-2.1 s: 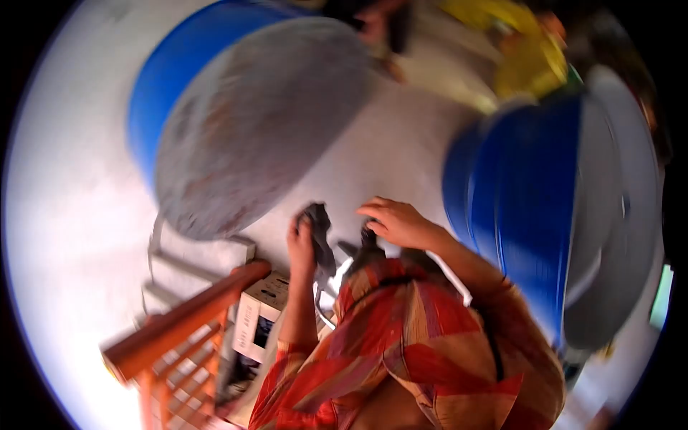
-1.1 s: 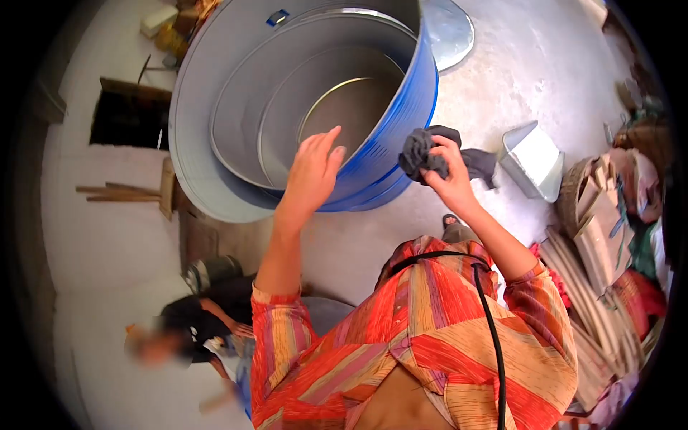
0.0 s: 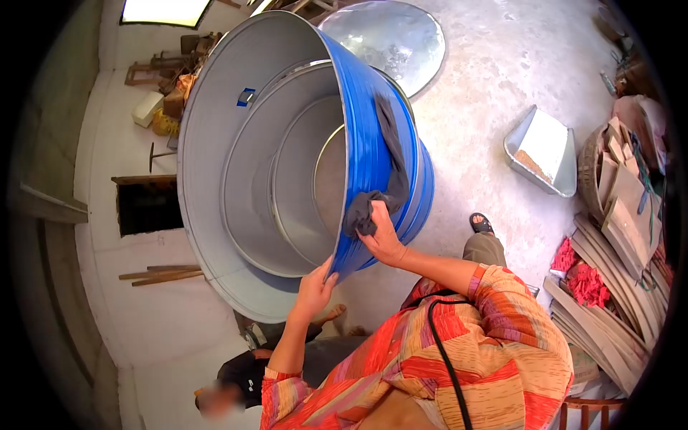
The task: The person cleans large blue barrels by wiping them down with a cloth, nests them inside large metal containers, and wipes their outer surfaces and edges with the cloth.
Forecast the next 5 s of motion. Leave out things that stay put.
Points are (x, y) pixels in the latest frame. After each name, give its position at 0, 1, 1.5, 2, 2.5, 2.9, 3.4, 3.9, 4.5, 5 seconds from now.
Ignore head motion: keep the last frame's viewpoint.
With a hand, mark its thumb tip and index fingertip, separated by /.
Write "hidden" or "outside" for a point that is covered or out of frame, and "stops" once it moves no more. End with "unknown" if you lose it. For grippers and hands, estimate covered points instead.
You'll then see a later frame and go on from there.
dark gray cloth: (371, 206) (379, 98) (382, 96) (342, 124) (352, 113) (356, 105) (354, 107) (354, 112) (353, 119) (344, 118)
large blue barrel with a metal spout: (306, 167) (298, 167) (293, 176) (286, 178) (298, 187) (298, 187) (297, 185) (291, 183) (295, 185) (312, 203)
left hand: (335, 274)/(333, 253) (309, 286)/(279, 276) (303, 313)/(300, 306) (281, 321)/(278, 312) (279, 319)/(276, 311) (281, 318)/(275, 312) (281, 318)/(275, 313) (280, 319)/(273, 313) (277, 320)/(275, 315) (278, 311)/(281, 311)
right hand: (359, 223)/(362, 202) (331, 68)/(349, 72) (346, 81)/(351, 84) (299, 101)/(309, 103) (308, 95)/(316, 95) (312, 91)/(320, 91) (310, 93)/(317, 92) (305, 98)/(318, 97) (304, 102)/(320, 102) (299, 107)/(318, 106)

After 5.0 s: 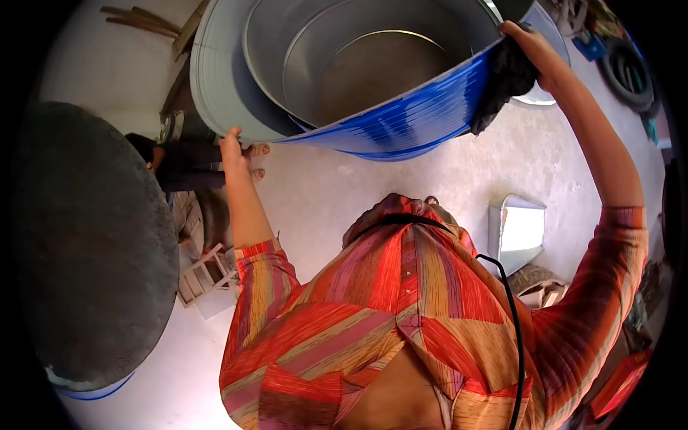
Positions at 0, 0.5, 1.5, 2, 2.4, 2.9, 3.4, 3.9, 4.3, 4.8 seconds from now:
dark gray cloth: (509, 73) (500, 78) (520, 37) (488, 96) (504, 57) (497, 18) (501, 31) outside outside outside
large blue barrel with a metal spout: (349, 59) (382, 58) (460, 13) outside outside outside outside outside outside outside
left hand: (236, 126)/(236, 127) (430, 110)/(428, 81) (424, 95)/(430, 81) (468, 65)/(456, 70) (457, 66)/(447, 74) (502, 46)/(493, 37) (522, 10)/(516, 10) (522, 16)/(517, 16) (518, 20)/(510, 21) (515, 14)/(512, 16)
right hand: (500, 24)/(501, 38) (500, 26)/(498, 35) (535, 38)/(527, 33) (498, 91)/(493, 91) (506, 50)/(509, 52) (498, 13)/(496, 17) (499, 23)/(498, 24) outside outside outside

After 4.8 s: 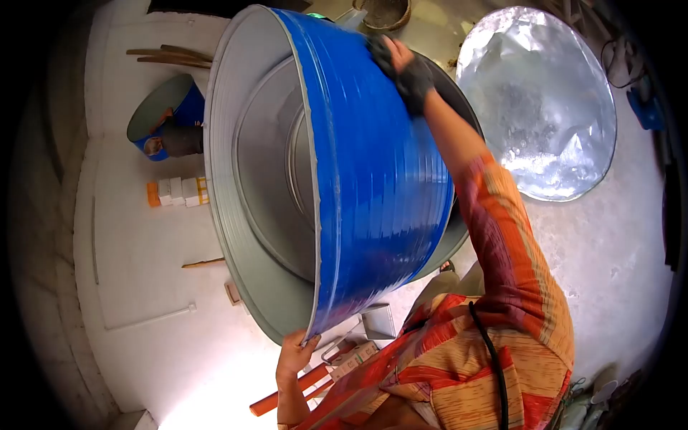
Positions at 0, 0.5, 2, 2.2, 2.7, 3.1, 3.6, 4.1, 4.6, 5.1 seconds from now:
dark gray cloth: (400, 70) (355, 189) (331, 328) (339, 276) (295, 15) (303, 169) (327, 340) (316, 329) (357, 312) (435, 198)
large blue barrel with a metal spout: (326, 172) (323, 167) (301, 297) (294, 283) (300, 199) (295, 267) (293, 342) (289, 324) (301, 307) (314, 236)
right hand: (384, 55)/(380, 38) (354, 196)/(350, 169) (331, 329)/(326, 328) (339, 272)/(331, 267) (299, 22)/(283, 16) unknown

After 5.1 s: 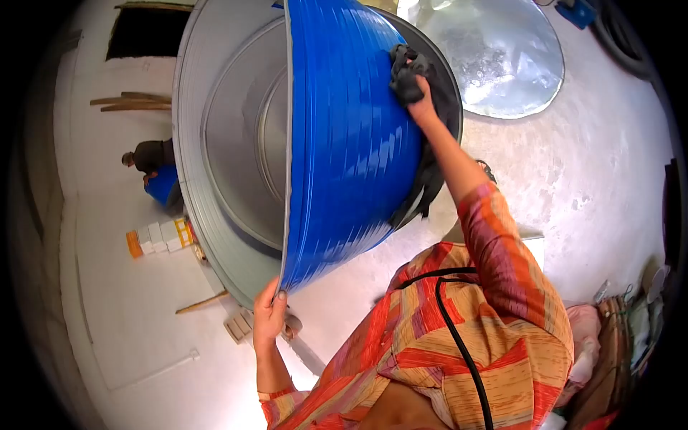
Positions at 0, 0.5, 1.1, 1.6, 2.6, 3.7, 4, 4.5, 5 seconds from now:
dark gray cloth: (409, 75) (406, 181) (413, 116) (388, 304) (371, 306) (335, 253) (315, 276) (309, 244) (335, 267)
large blue barrel with a metal spout: (292, 134) (299, 121) (292, 225) (274, 291) (305, 221) (303, 179) (294, 181) (292, 186) (292, 177)
left hand: (283, 291)/(283, 275) (289, 269)/(288, 262) (297, 282)/(276, 258) (361, 334)/(360, 305) (367, 313)/(369, 310) (340, 229)/(323, 251) (316, 266)/(309, 267) (329, 233)/(301, 245) (321, 268)/(319, 265)
right hand: (401, 76)/(399, 68) (404, 156)/(382, 167) (413, 83)/(401, 96) (408, 288)/(367, 297) (250, 218)/(206, 223) (311, 123)/(301, 103) (320, 108)/(305, 85) (322, 127)/(309, 103) (306, 118)/(298, 109)

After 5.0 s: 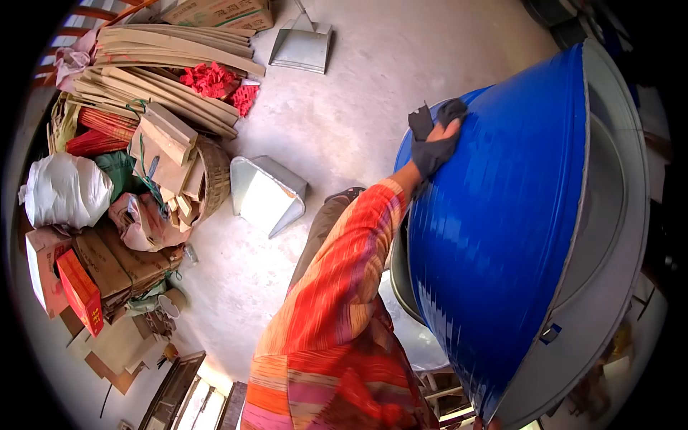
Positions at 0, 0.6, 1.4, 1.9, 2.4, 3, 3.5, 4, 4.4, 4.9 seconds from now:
dark gray cloth: (439, 131) (556, 129) outside (448, 425) outside (522, 417) (519, 421) outside outside outside
large blue barrel with a metal spout: (532, 231) (542, 243) (547, 315) (543, 329) (543, 329) (554, 314) (554, 310) (557, 317) (546, 319) (536, 316)
left hand: (457, 123)/(458, 114) (562, 156)/(562, 131) outside/(487, 427) outside outside (553, 366)/(539, 282) (566, 313)/(566, 284) (633, 186)/(629, 167) (651, 159)/(644, 145) (645, 257)/(652, 246)
right hand: (478, 415)/(482, 419) (462, 417)/(470, 414) outside (450, 429)/(459, 422) outside (536, 417)/(548, 408) (530, 419)/(535, 418) outside outside outside

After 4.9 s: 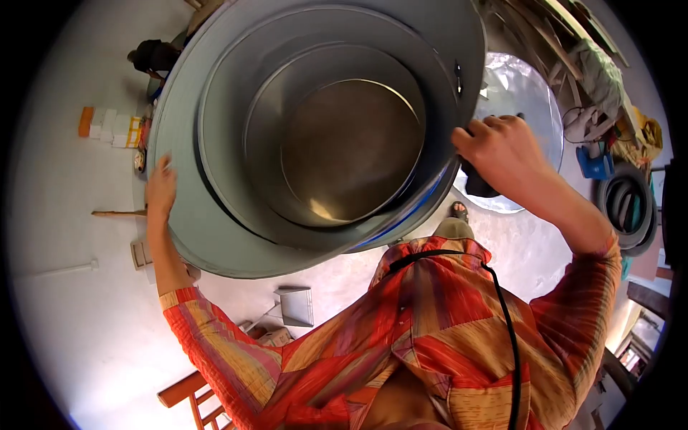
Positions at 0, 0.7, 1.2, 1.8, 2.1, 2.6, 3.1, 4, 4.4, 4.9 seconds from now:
dark gray cloth: (480, 177) (526, 65) (475, 143) outside (454, 3) (477, 95) outside (459, 113) (461, 111) (459, 18)
large blue barrel with a metal spout: (317, 129) (379, 102) (376, 106) (369, 90) (368, 85) (359, 77) (352, 66) (374, 81) (372, 94) (370, 94)
left hand: (173, 168)/(167, 153) (419, 200)/(404, 186) (415, 189)/(404, 180) (426, 196)/(413, 185) (419, 197)/(410, 185) (399, 212)/(393, 204) (408, 213)/(405, 203) (420, 191)/(407, 199) (417, 202)/(404, 209) (414, 203)/(402, 209)
right hand: (474, 150)/(473, 143) (545, 39)/(533, 34) (470, 147)/(478, 129) outside outside (479, 104)/(481, 82) outside (453, 122)/(464, 101) (457, 113)/(461, 116) (456, 21)/(460, 19)

